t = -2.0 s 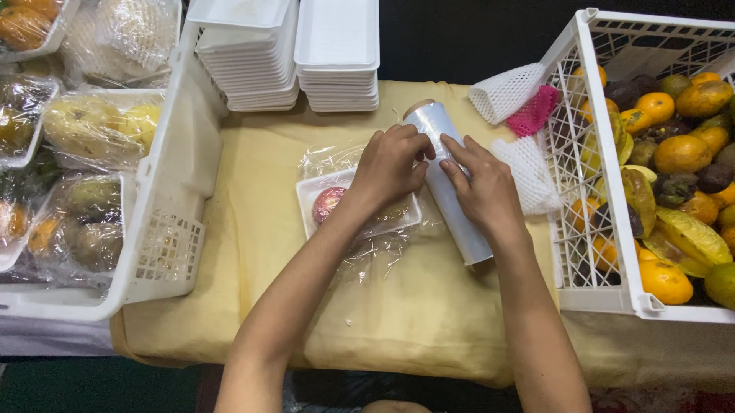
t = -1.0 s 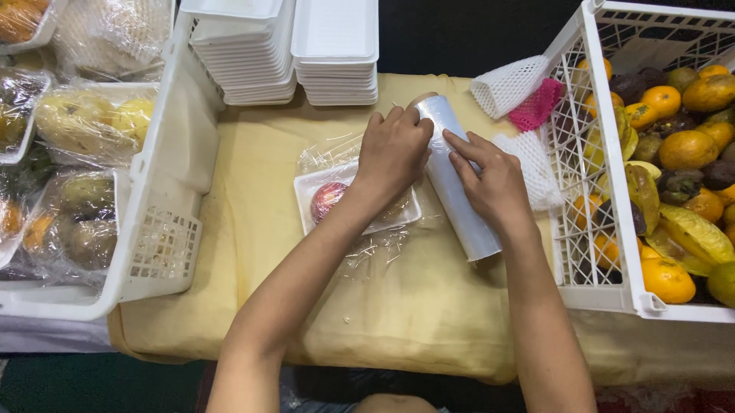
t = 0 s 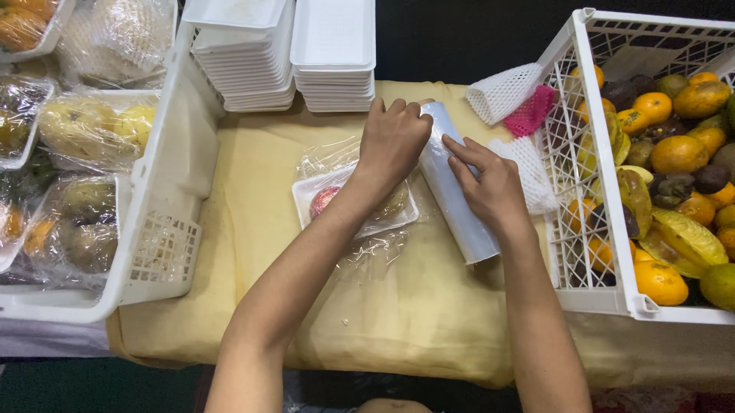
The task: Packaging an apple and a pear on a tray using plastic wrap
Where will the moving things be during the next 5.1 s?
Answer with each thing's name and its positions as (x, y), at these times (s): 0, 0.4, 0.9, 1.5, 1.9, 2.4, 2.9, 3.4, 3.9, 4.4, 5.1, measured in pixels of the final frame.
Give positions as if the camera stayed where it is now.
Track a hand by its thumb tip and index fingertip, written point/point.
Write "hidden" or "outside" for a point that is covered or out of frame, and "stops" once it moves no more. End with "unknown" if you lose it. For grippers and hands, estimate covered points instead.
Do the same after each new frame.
roll of clear plastic wrap: (456, 182) (452, 182) (456, 184) (457, 182) (458, 180) (485, 171) stops
left hand: (409, 134)/(419, 129) (394, 121)/(397, 116) (406, 121)/(415, 116) (376, 109)/(380, 104) (406, 112)/(401, 105) (390, 141)/(381, 144) (390, 140)/(380, 145) (390, 137)/(379, 141) (392, 143)/(380, 143) (397, 144)/(383, 145) (406, 147)/(394, 148)
right hand: (456, 159)/(447, 137) (457, 160)/(447, 139) (458, 160)/(448, 138) (462, 158)/(453, 137) (463, 155)/(457, 138) (410, 185)/(429, 160) (416, 184)/(416, 185) (412, 193)/(414, 197) (405, 193)/(404, 163) (401, 182)/(418, 134) (385, 153)/(396, 153)

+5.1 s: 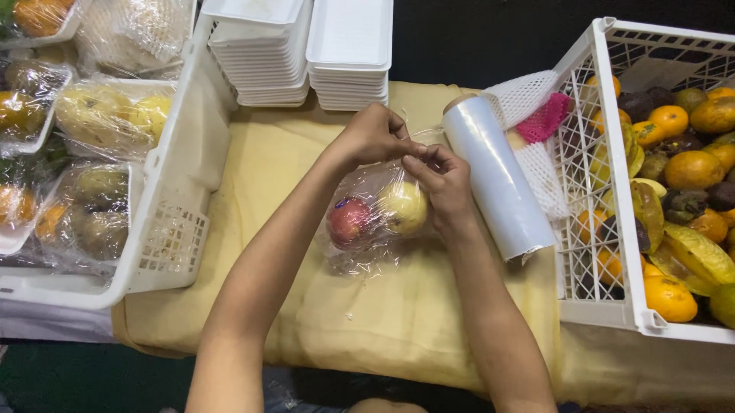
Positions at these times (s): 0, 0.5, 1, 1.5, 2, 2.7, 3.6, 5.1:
left hand: (422, 148)/(409, 149) (426, 149)/(409, 145) (425, 144)/(412, 138) (356, 172)/(353, 158) (359, 158)/(358, 154) (346, 167)/(360, 164) (346, 164)/(361, 162) (342, 168)/(354, 137)
right hand: (401, 154)/(412, 154) (407, 154)/(434, 120) (411, 156)/(443, 118) (418, 153)/(442, 122) (427, 153)/(433, 142) (430, 164)/(413, 144) (412, 156)/(386, 151) (382, 167)/(382, 169)

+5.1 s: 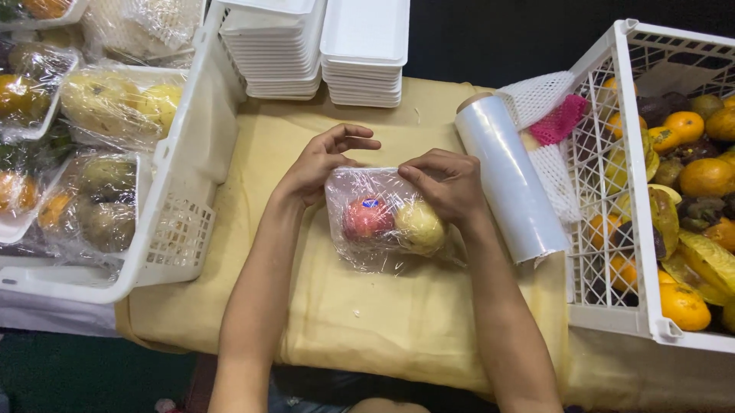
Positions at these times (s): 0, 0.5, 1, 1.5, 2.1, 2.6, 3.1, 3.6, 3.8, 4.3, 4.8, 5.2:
film-covered white tray with apple and pear: (388, 213) (409, 160) (419, 139) (423, 123) (388, 178) (393, 202) (392, 198) (392, 196) (393, 197) stops
left hand: (356, 167)/(370, 135) (306, 113)/(338, 95) (344, 173)/(373, 120) (405, 178)/(370, 123) (343, 200)/(362, 138) (357, 221)/(383, 165) (372, 209)/(381, 147) (390, 190)/(392, 163) (390, 185)/(389, 168) (389, 189)/(389, 181) (386, 189)/(386, 187) (344, 144)/(330, 98)
right hand: (400, 168)/(400, 170) (460, 134)/(457, 141) (477, 138)/(468, 148) (464, 145)/(461, 148) (457, 152)/(456, 108) (428, 164)/(430, 171) (437, 146)/(434, 155) (436, 152)/(428, 150) (435, 159)/(426, 160) (438, 170)/(425, 181) (412, 177)/(432, 130) (430, 160)/(434, 145)

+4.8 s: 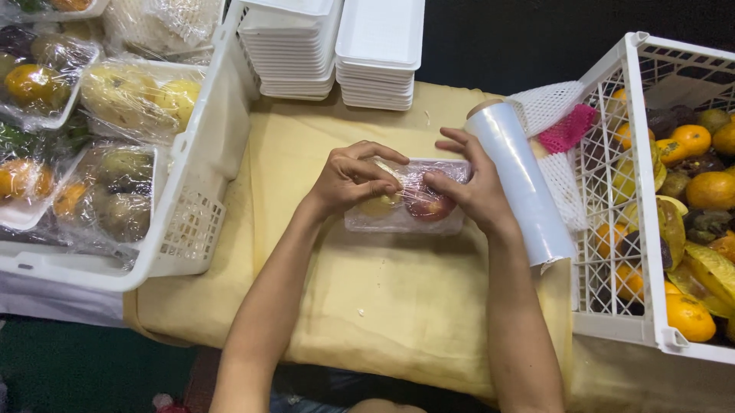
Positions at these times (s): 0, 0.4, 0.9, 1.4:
film-covered white tray with apple and pear: (405, 196) (407, 192) (381, 156) (302, 221)
left hand: (398, 188)/(398, 186) (359, 142)/(346, 96) (321, 135)/(322, 108) (226, 234)/(208, 187)
right hand: (423, 176)/(443, 132) (441, 161)/(445, 146) (461, 143)/(452, 124) (378, 208)/(377, 153)

